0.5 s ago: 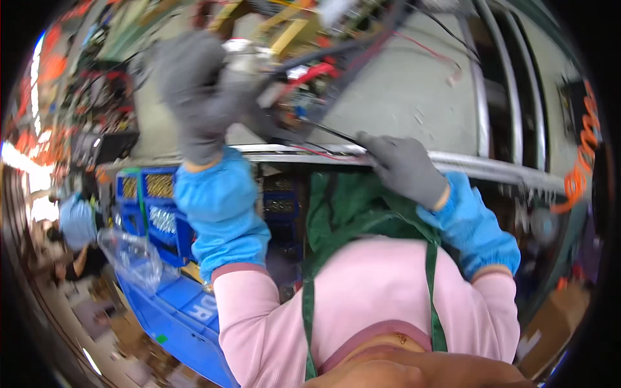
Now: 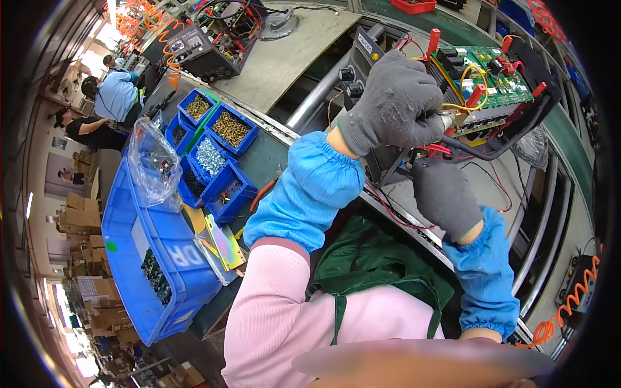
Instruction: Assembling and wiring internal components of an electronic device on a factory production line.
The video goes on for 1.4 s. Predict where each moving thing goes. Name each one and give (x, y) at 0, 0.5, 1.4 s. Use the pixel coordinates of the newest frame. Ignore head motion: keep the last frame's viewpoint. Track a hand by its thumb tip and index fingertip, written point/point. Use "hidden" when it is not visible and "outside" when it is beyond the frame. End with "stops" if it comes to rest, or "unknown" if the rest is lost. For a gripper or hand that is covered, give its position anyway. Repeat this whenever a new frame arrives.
thin black cable: (403, 172) (399, 198) hidden
left hand: (439, 124)/(420, 113) (432, 114)/(414, 106) (429, 103)/(402, 100)
right hand: (423, 187)/(421, 176) (413, 236)/(416, 217) (407, 192)/(406, 192)

